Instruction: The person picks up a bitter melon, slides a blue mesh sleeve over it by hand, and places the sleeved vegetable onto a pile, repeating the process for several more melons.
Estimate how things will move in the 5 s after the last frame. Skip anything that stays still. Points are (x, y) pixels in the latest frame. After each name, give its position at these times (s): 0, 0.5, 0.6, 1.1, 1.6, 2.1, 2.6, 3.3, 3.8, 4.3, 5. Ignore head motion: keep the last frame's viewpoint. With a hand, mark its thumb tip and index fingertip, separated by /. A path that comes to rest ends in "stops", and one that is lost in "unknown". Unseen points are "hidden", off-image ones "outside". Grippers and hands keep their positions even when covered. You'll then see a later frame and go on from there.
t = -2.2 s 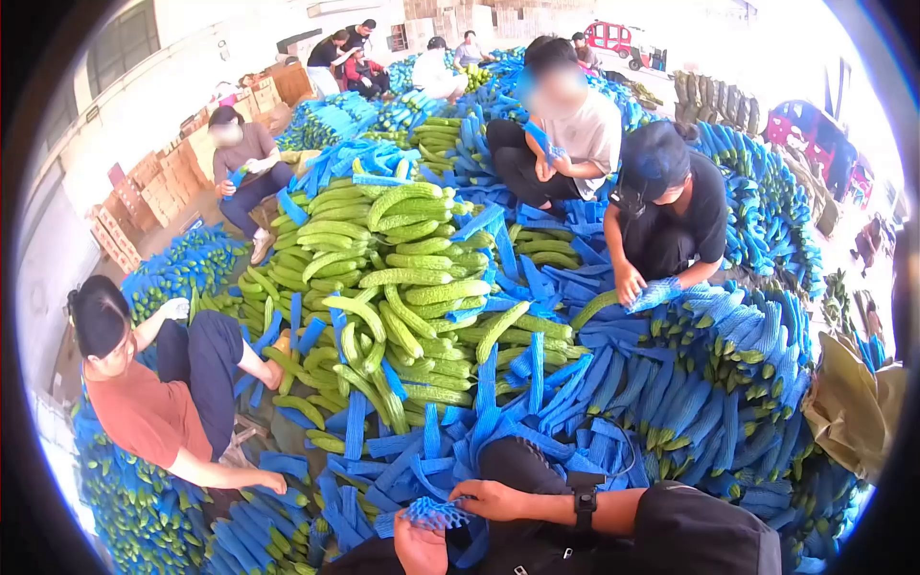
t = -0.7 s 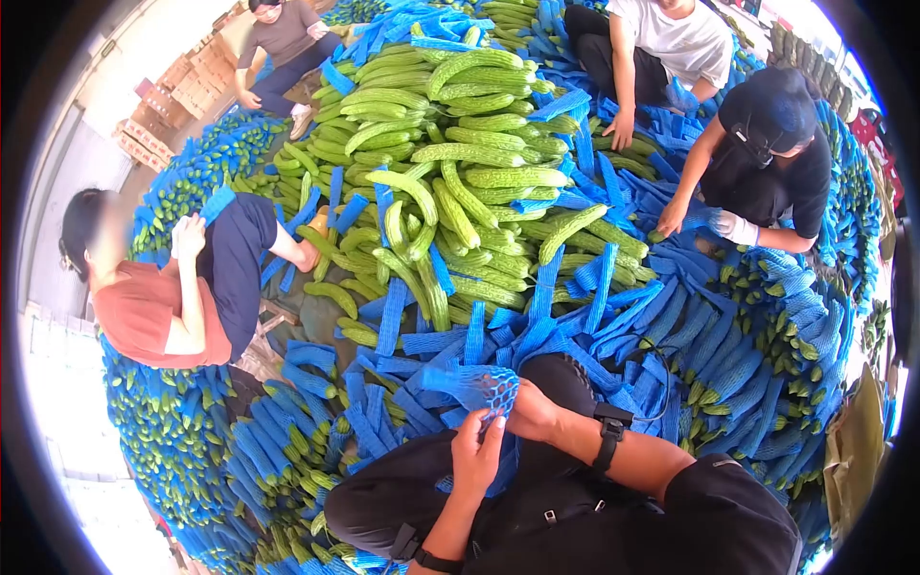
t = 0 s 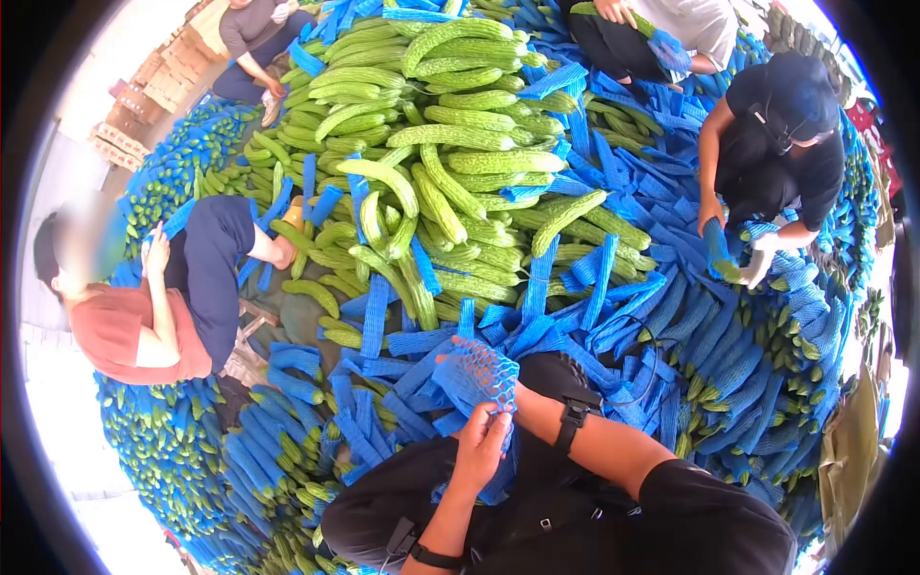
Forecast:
blue mesh sleeve: (476, 377) (527, 326) (525, 322) (521, 326) (563, 433) (556, 467) (543, 484) (503, 467) (494, 429) (752, 365) (740, 375)
green bitter melon: (474, 287) (474, 287) (474, 287) (466, 301) (494, 346) (491, 366) (508, 470) (513, 477) (518, 448) (746, 371) (735, 379)
left hand: (506, 416)/(511, 411) (497, 400)/(500, 390) (494, 409)/(499, 403) (500, 419)/(503, 410) (471, 403)/(463, 385) (502, 481)/(508, 489) (447, 455)/(465, 457) (419, 445)/(426, 433) (460, 440)/(483, 415) (336, 467)/(338, 446) (314, 506)/(308, 494)
right hand: (466, 349)/(447, 347) (503, 306)/(508, 298) (516, 300)/(526, 294) (495, 318)/(500, 307) (509, 401)/(489, 400) (539, 419)/(503, 431) (533, 497)/(508, 471) (568, 525)/(564, 493) (531, 488)/(534, 432) (744, 364)/(740, 367) (605, 396)/(599, 385)

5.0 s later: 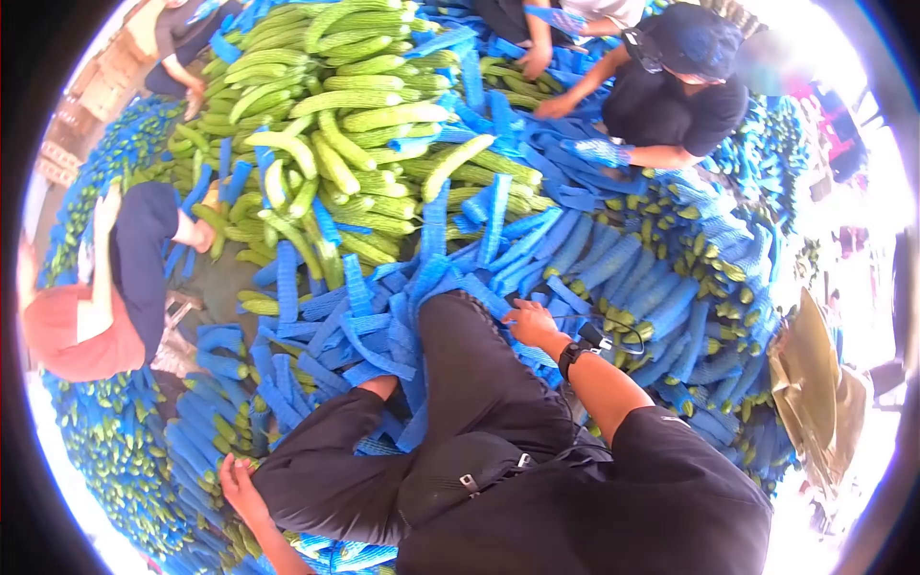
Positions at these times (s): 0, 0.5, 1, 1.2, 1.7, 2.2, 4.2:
blue mesh sleeve: hidden (485, 290) (329, 354) (335, 360) (368, 390) (333, 386) (382, 232)
left hand: (236, 464)/(231, 455) (236, 461)/(228, 454) (380, 412)/(355, 394) (378, 419)/(363, 401) (323, 393)/(336, 387) (299, 378)/(311, 377) (381, 294)/(379, 285)
right hand: (511, 329)/(504, 319) (493, 312)/(489, 302) (361, 406)/(353, 380) (363, 407)/(363, 381) (387, 370)/(381, 370) (380, 375)/(360, 369) (344, 215)/(356, 194)

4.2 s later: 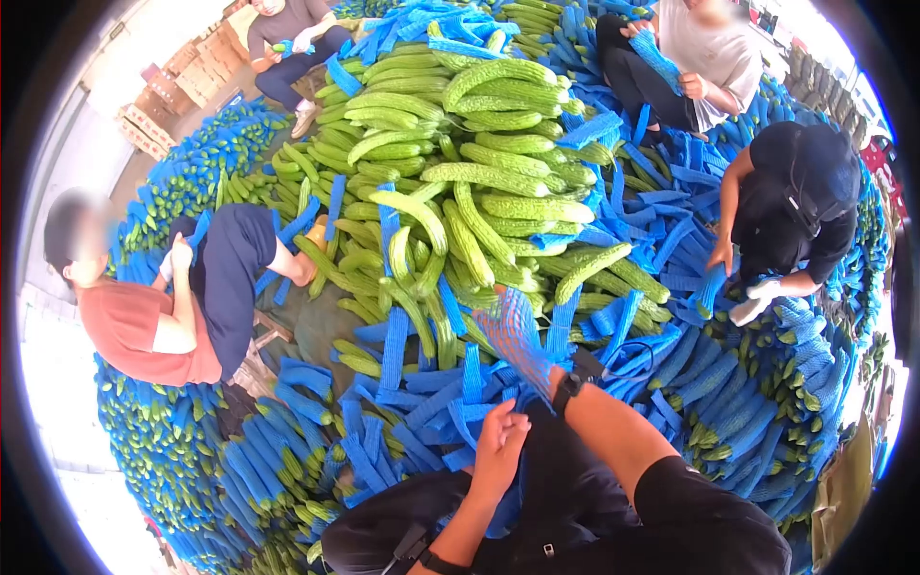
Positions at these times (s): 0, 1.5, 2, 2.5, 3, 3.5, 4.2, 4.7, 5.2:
blue mesh sleeve: (517, 339) outside (453, 574) (516, 505) (776, 444) (751, 434) (751, 434) hidden hidden
green bitter melon: (482, 333) (463, 483) (479, 537) (506, 497) (762, 437) (747, 436) (747, 436) hidden hidden
blue mesh sleeve: hidden hidden hidden hidden hidden hidden (621, 335) (577, 359) (468, 484)
left hand: (523, 425)/(519, 411) (438, 477)/(450, 476) (410, 478)/(415, 470) (457, 475)/(490, 456) (418, 483)/(421, 464) (326, 508)/(317, 490) (342, 514)/(332, 502) (397, 515)/(381, 499) (488, 498)/(488, 490)
right hand: (482, 315)/(497, 295) (501, 506)/(474, 488) (536, 549)/(519, 526) (547, 516)/(557, 469) (733, 410)/(734, 412) (717, 434)/(729, 418) (601, 381)/(603, 356) (567, 389)/(567, 378) (498, 511)/(488, 479)

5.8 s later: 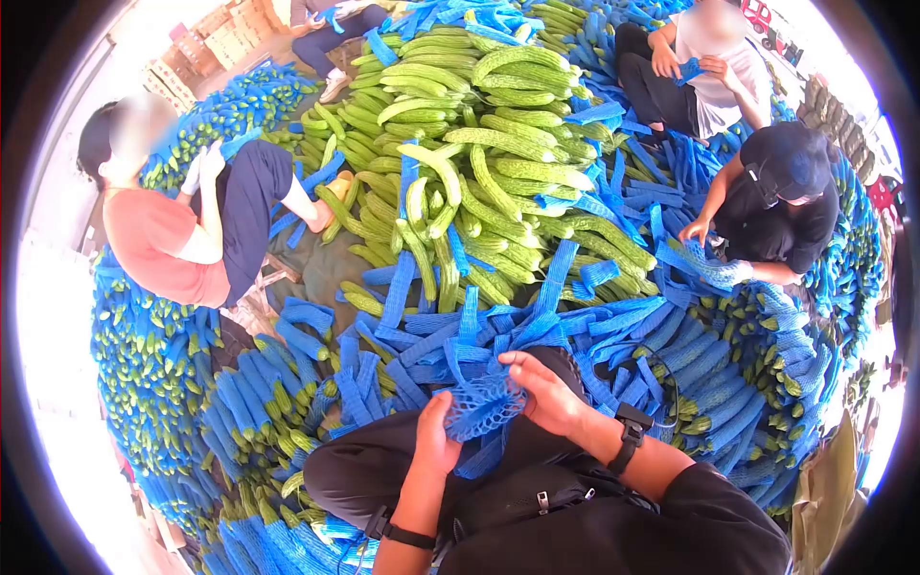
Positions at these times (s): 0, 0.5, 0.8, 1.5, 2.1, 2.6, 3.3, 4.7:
blue mesh sleeve: (482, 404) (450, 382) (449, 403) (492, 353) (539, 322) (524, 298) (555, 394) (473, 396)
green bitter melon: (486, 287) (486, 287) (486, 287) (486, 287) (486, 287) (486, 287) (478, 308) (484, 399)
left hand: (446, 394)/(458, 393) (478, 396)/(479, 399) (489, 393)/(491, 392) (519, 383)/(521, 379) (517, 347)/(519, 343) (505, 386)/(509, 385) (501, 366)/(509, 363) (423, 378)/(458, 366)
right hand: (511, 381)/(498, 376) (507, 379)/(485, 370) (490, 404)/(486, 399) (495, 348)/(475, 340) (520, 306)/(520, 293) (497, 283)/(498, 281) (507, 365)/(504, 352) (534, 442)/(523, 401)

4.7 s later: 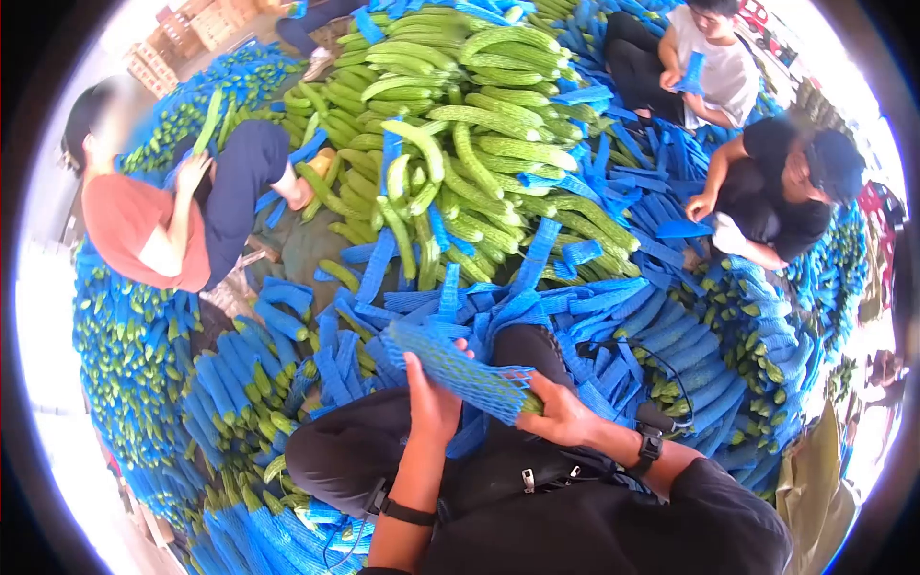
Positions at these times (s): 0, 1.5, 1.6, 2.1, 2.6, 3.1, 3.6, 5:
blue mesh sleeve: (457, 371) (723, 360) (740, 390) (702, 373) (702, 373) hidden hidden hidden
green bitter melon: (467, 375) (716, 367) (735, 396) (698, 377) (698, 377) hidden hidden hidden
blue mesh sleeve: hidden hidden hidden hidden (522, 305) (495, 321) (429, 373) (442, 370)
left hand: (405, 354)/(440, 342) (372, 373)/(369, 365) (371, 373)/(370, 366) (356, 379)/(353, 366) (342, 401)/(334, 386) (396, 390)/(386, 375) (484, 404)/(463, 396) (455, 382)/(455, 381)
right hand: (520, 418)/(508, 377) (702, 376)/(706, 379) (716, 403)/(726, 410) (664, 379)/(671, 364) (535, 317)/(541, 294) (509, 328)/(513, 322) (487, 385)/(478, 386) (498, 366)/(479, 368)

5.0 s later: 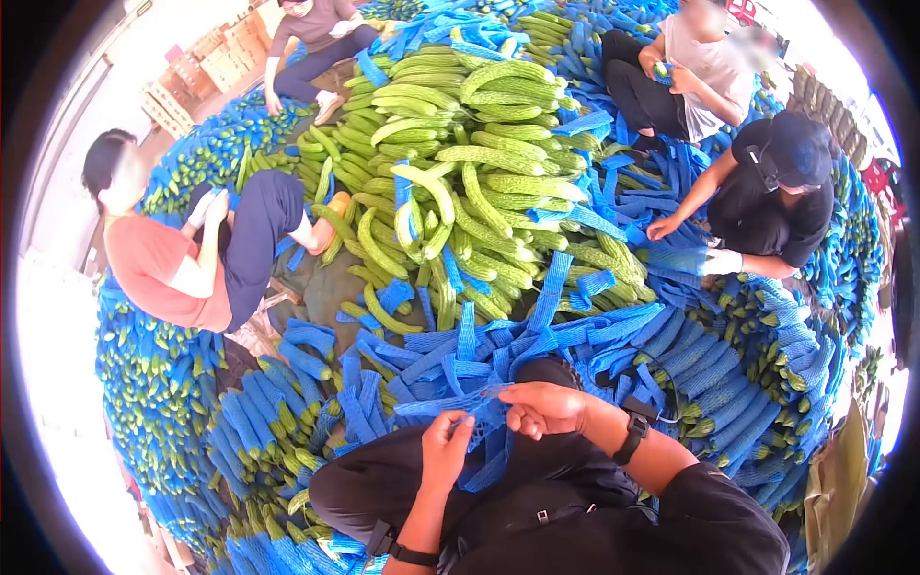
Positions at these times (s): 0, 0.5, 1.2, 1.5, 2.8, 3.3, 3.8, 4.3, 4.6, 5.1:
blue mesh sleeve: (457, 408) (458, 401) (499, 356) (520, 332) (564, 411) (548, 430) (529, 437) (508, 424) (491, 425) (456, 410)
green bitter melon: (483, 302) (483, 302) (483, 302) (483, 302) (495, 316) (492, 326) (474, 392) (491, 414) (492, 429) (462, 409)
left hand: (469, 419)/(470, 418) (499, 408)/(497, 404) (525, 383)/(522, 383) (533, 358)/(531, 359) (496, 364)/(483, 350) (503, 447)/(503, 449) (466, 404)/(466, 408) (442, 392)/(446, 397) (420, 391)/(426, 395) (421, 409)/(463, 394)
right hand: (510, 403)/(493, 405) (487, 401)/(483, 400) (499, 354)/(483, 349) (496, 333)/(489, 316) (516, 384)/(505, 371) (509, 388)/(501, 385) (492, 431)/(486, 403) (508, 446)/(509, 406) (520, 463)/(515, 454) (519, 462)/(510, 436)

